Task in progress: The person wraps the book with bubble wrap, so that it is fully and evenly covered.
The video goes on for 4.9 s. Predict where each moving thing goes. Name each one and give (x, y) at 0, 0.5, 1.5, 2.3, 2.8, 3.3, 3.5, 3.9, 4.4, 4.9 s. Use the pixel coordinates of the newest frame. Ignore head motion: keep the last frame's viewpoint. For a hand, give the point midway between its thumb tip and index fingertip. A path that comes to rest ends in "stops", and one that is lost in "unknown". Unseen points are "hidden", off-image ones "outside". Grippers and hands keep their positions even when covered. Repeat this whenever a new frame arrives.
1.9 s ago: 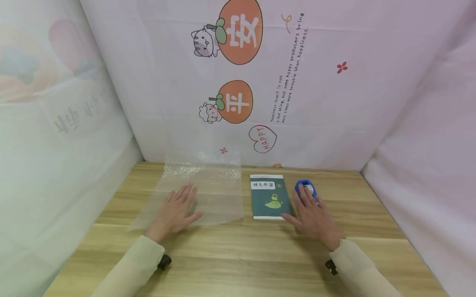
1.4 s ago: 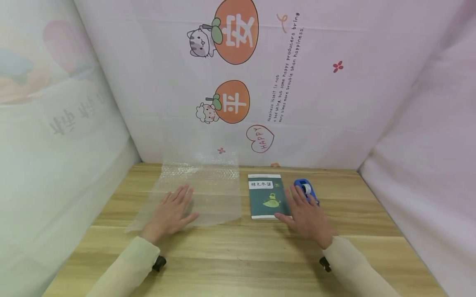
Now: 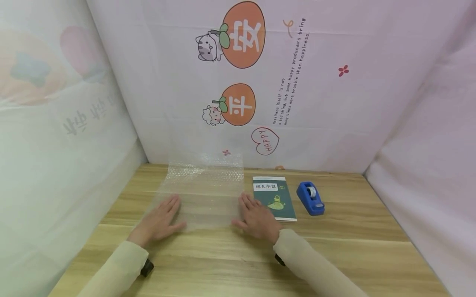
clear bubble wrap sheet: (202, 194) (202, 195) (206, 195) (213, 197) (215, 199) (214, 201) stops
left hand: (187, 211) (189, 213) (201, 213) (212, 212) (199, 207) (197, 211) unknown

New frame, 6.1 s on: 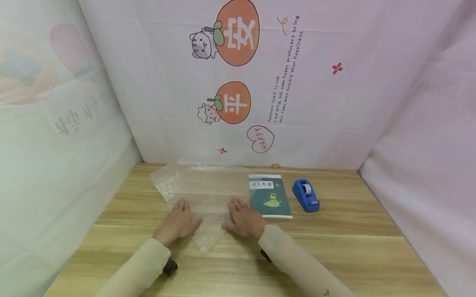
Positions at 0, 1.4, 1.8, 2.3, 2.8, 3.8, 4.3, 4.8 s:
left hand: (197, 209) (244, 195) (251, 200) (257, 203) (258, 203) (260, 202) (262, 198) (261, 198)
right hand: (231, 212) (294, 202) stops

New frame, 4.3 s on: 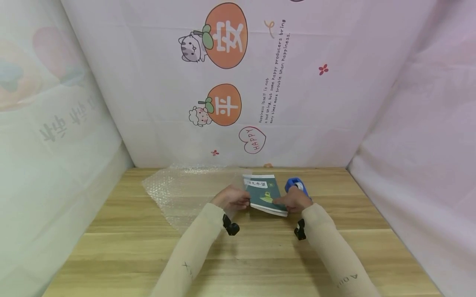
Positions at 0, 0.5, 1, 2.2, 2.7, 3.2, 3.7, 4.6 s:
green book: (264, 195) (264, 194) (263, 194) (269, 181) (253, 176) (223, 176) (207, 180) (202, 190)
left hand: (255, 198) (254, 198) (253, 201) (257, 193) (241, 188) (210, 188) (194, 192) (189, 200)
right hand: (284, 202) (285, 201) (286, 200) (288, 190) (271, 184) (243, 184) (227, 189) (219, 200)

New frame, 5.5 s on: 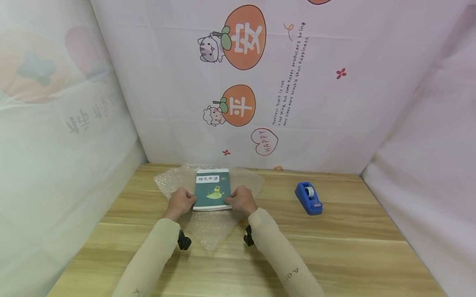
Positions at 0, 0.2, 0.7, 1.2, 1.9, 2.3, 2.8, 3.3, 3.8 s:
clear bubble wrap sheet: (210, 199) (210, 199) (210, 199) (212, 199) (214, 200) (221, 202) (232, 203) (241, 204) (246, 203)
green book: (213, 190) (213, 190) (212, 190) (214, 191) (214, 191) (221, 193) (232, 194) (241, 195) (246, 195)
right hand: (231, 203) (234, 203) (236, 200) (241, 204) (244, 208) (251, 211) unknown

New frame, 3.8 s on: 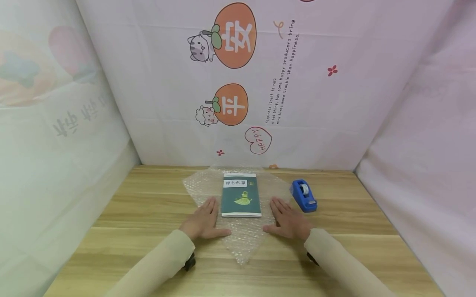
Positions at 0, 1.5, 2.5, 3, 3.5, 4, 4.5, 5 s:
right hand: (272, 215) (296, 202) (303, 199) (297, 195) (288, 192) (282, 188) (274, 185) (262, 189)

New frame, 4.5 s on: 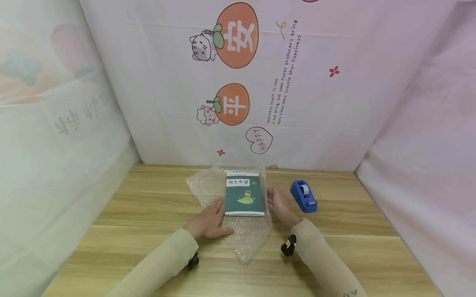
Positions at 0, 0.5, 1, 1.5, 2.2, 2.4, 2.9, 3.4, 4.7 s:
right hand: (275, 185) (262, 189) (256, 201) (252, 210) (253, 218) (253, 219) unknown

